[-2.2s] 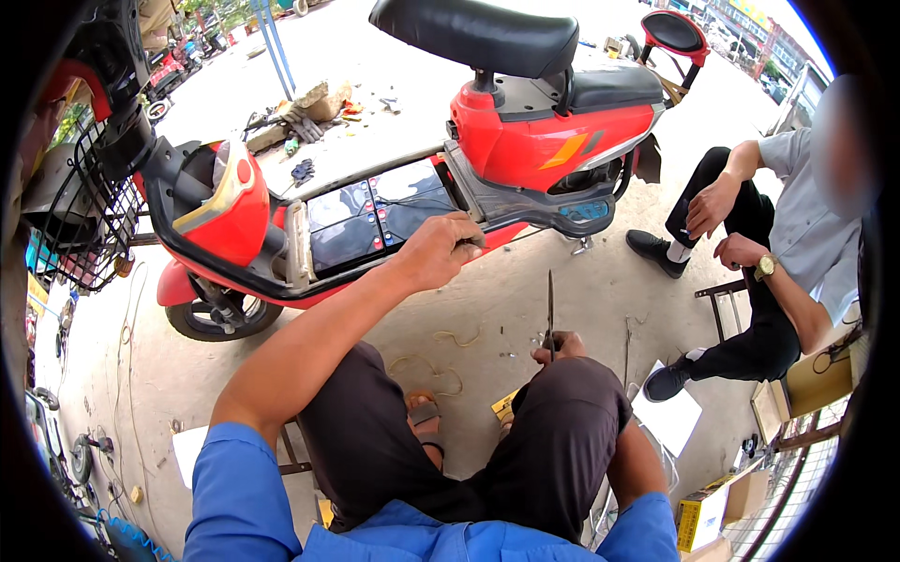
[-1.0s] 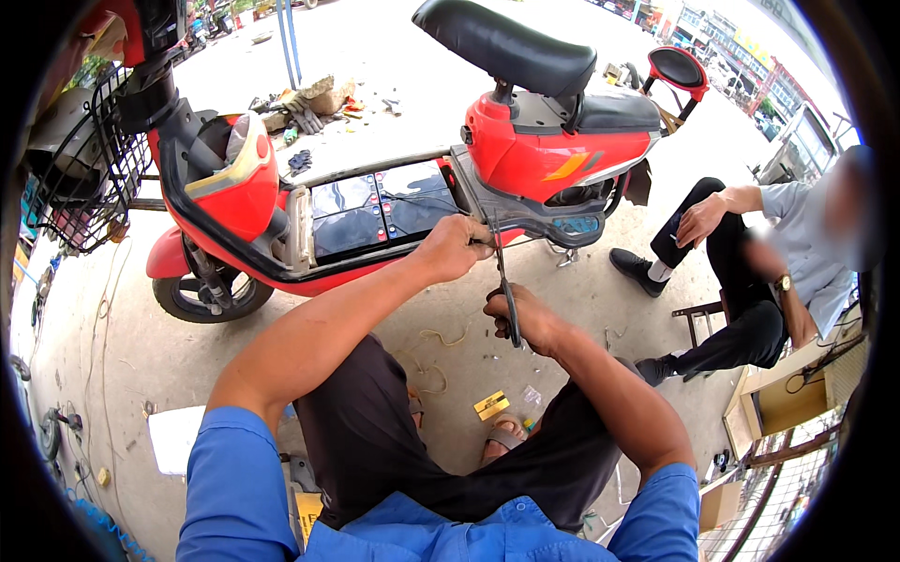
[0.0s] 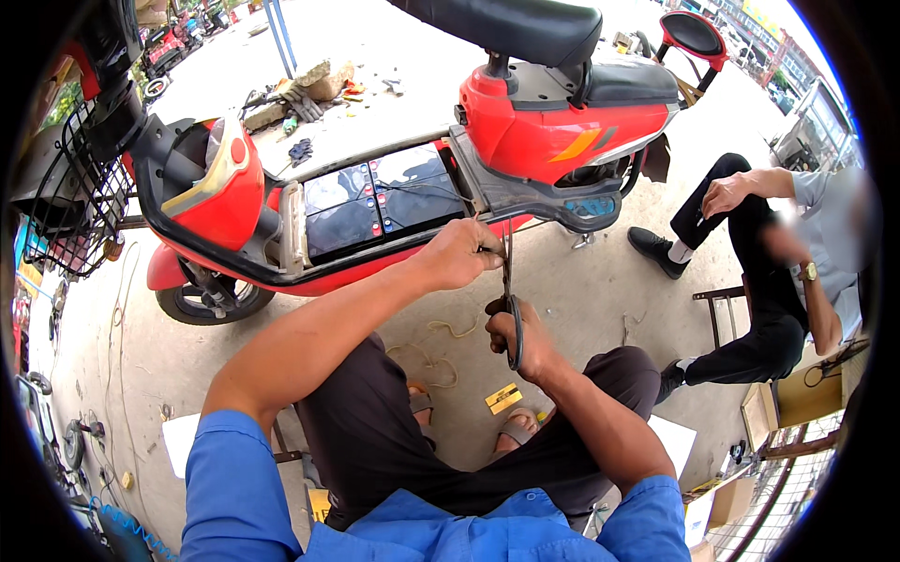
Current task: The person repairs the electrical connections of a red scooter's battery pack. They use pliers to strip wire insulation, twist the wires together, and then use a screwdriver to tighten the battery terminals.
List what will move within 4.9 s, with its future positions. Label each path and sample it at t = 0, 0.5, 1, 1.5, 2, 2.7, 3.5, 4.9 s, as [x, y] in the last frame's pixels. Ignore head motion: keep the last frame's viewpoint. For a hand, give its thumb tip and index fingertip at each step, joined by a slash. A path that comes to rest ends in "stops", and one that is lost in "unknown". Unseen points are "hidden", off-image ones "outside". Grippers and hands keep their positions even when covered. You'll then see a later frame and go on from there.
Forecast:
black-handled scissors: [510, 301] [510, 320] [506, 312] [495, 303] [494, 296] [494, 291] [506, 287] [499, 272]
thin battery wires: [491, 251] [495, 266] [491, 257] [493, 252] [493, 249] [491, 245] [491, 236] [482, 224]
left hand: [496, 264]/[501, 256] [502, 282]/[504, 272] [485, 257]/[487, 254] [492, 254]/[487, 252] [489, 254]/[488, 253] [488, 249]/[493, 250] [492, 245]/[488, 241] [492, 235]/[493, 237]
right hand: [491, 319]/[500, 331] [489, 339]/[506, 347] [486, 329]/[488, 328] [480, 317]/[495, 319] [480, 310]/[496, 310] [484, 308]/[500, 306] [489, 308]/[484, 307] [491, 291]/[505, 284]

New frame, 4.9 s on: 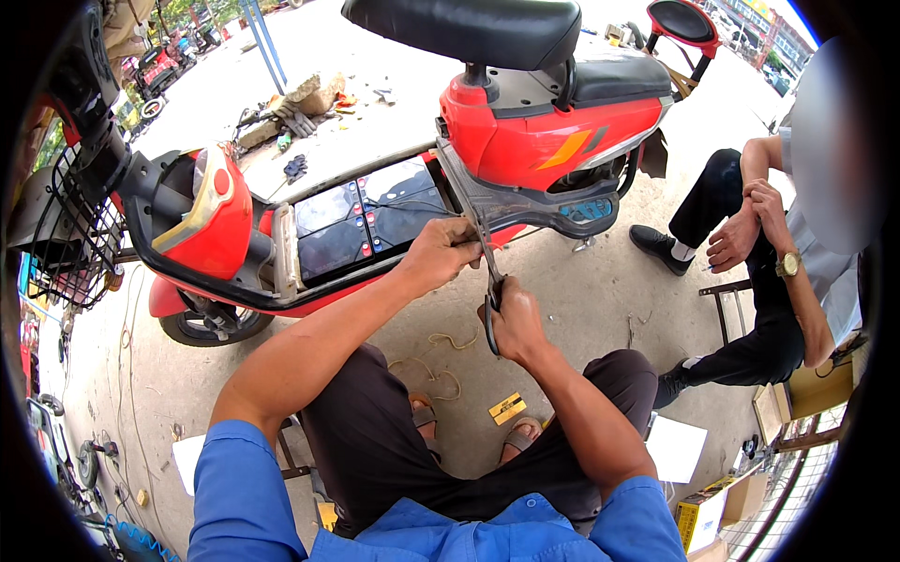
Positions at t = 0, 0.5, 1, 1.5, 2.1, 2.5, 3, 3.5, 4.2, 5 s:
black-handled scissors: [492, 285] [502, 285] [498, 284] [512, 273] [514, 271] [512, 275] [494, 338] [488, 401] stops
thin battery wires: [471, 239] [479, 240] [482, 244] [489, 240] [492, 238] [491, 240] [496, 247] [496, 230] [513, 239] [515, 241]
left hand: [481, 249]/[483, 251] [487, 250]/[480, 248] [504, 273]/[483, 260] [511, 269]/[469, 253] [513, 267]/[467, 252] [510, 269]/[462, 253] [519, 267]/[484, 258] [500, 228]/[498, 242] [501, 244]/[507, 252] [513, 249]/[513, 260]
right hand: [485, 306]/[500, 296] [488, 312]/[481, 310] [480, 308]/[479, 306] [490, 298]/[499, 299] [489, 298]/[500, 295] [490, 296]/[494, 295] [477, 348]/[480, 358] [491, 410]/[497, 407] [527, 238]/[523, 245] [523, 242]/[519, 246]

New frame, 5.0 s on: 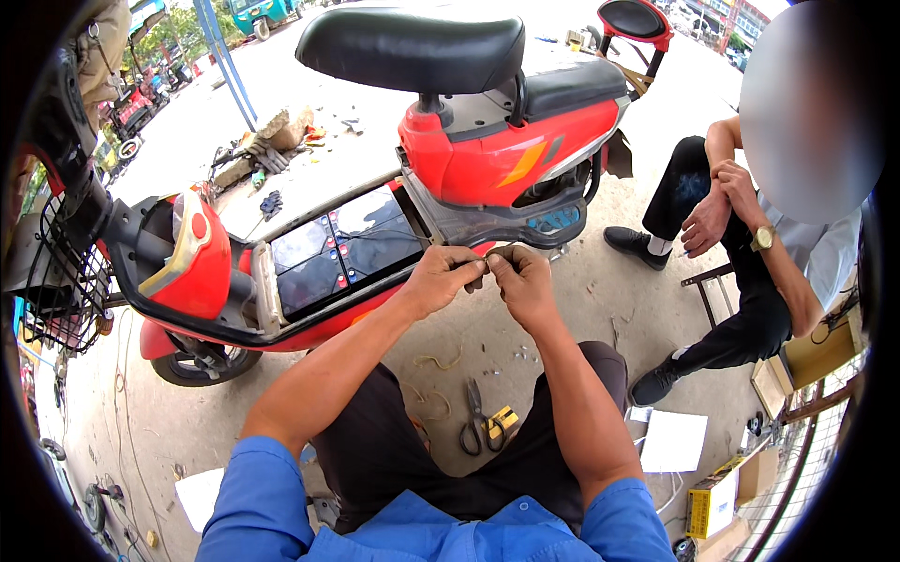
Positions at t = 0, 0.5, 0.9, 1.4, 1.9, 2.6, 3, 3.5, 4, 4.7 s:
left hand: [482, 267]/[484, 278] [479, 262]/[480, 271] [477, 260]/[478, 265] [477, 257]/[475, 261] stops

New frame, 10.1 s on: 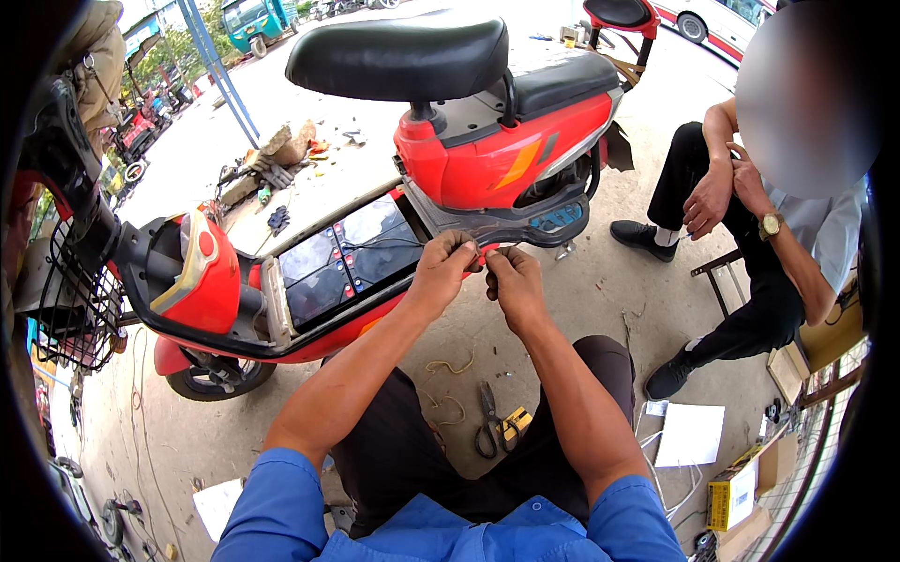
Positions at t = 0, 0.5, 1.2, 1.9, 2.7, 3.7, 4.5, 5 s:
left hand: [472, 244]/[477, 249] [473, 245]/[475, 250] [472, 242]/[478, 247] [482, 259]/[481, 257] [474, 259]/[474, 254] [482, 265]/[483, 261] [479, 253]/[478, 257] [478, 255]/[478, 258]
right hand: [490, 250]/[485, 266] [484, 250]/[481, 264] [486, 252]/[484, 271] [492, 259]/[493, 271] [490, 263]/[494, 247] [489, 249]/[487, 257] [496, 252]/[490, 262] [498, 264]/[502, 241]

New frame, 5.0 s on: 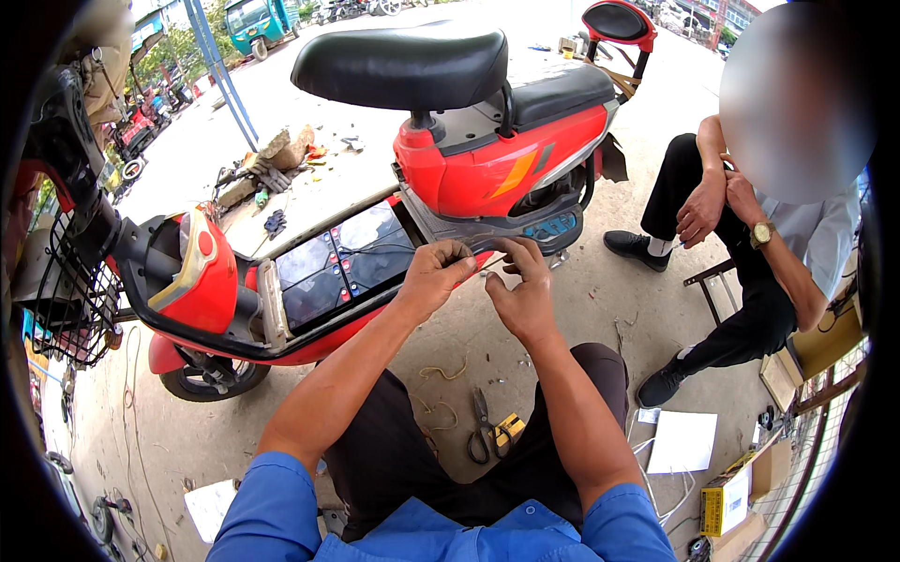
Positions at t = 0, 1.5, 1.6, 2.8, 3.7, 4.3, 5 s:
right hand: [493, 271]/[498, 248] [488, 269]/[482, 286] [491, 268]/[482, 285] [487, 273]/[492, 267] [488, 277]/[494, 268] [496, 271]/[493, 282] [491, 274]/[487, 289]

